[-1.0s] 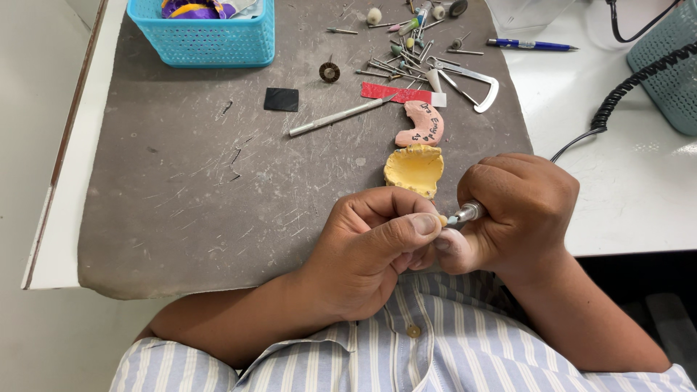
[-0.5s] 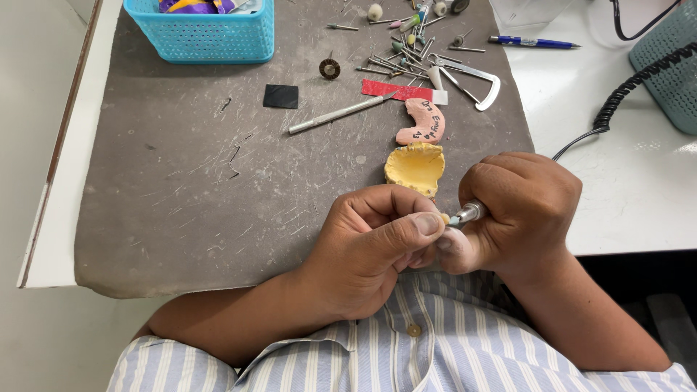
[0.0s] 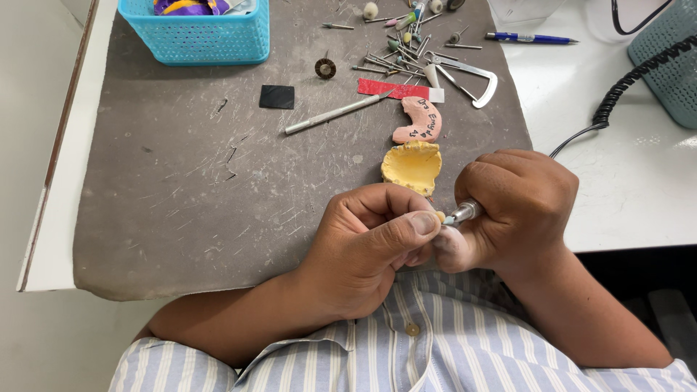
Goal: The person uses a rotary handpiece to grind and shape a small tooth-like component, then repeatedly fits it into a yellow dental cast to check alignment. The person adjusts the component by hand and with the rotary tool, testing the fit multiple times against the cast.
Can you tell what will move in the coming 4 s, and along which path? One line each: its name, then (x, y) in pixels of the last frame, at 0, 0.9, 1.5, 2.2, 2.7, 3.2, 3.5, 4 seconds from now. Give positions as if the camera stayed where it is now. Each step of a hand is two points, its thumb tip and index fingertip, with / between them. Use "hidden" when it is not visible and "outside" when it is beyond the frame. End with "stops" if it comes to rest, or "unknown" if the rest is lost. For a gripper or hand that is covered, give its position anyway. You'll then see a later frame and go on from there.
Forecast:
rotary handpiece with cord: (465, 212) (502, 119) (647, 139) stops
yellow dental cast: (412, 168) (412, 168) (412, 168) (412, 168) (408, 165) (428, 157) (429, 155) (440, 148)
small tooth-like component: (441, 217) (430, 195) (432, 186) (469, 125) (425, 151) (435, 143) (437, 137) hidden
left hand: (419, 220)/(429, 225) (416, 214)/(413, 201) (413, 198)/(415, 195) (401, 208)/(379, 149) (423, 200)/(416, 139) (446, 197)/(435, 133) (451, 191)/(439, 130) (452, 189)/(449, 119)
right hand: (423, 233)/(482, 210) (502, 134)/(503, 114) (449, 217)/(454, 168) (471, 137)/(474, 113) (435, 162)/(436, 137) (441, 151)/(445, 128) (444, 144)/(448, 120) (457, 151)/(476, 107)

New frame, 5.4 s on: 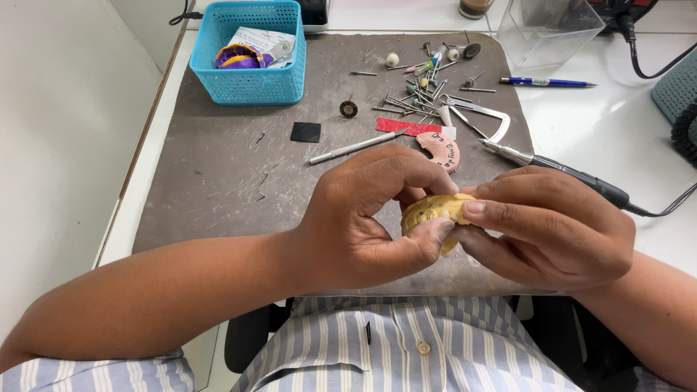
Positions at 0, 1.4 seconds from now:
yellow dental cast: (435, 215) (443, 194)
left hand: (441, 231)/(441, 199) (446, 233)/(454, 169)
right hand: (456, 232)/(474, 205) (465, 199)/(483, 178)

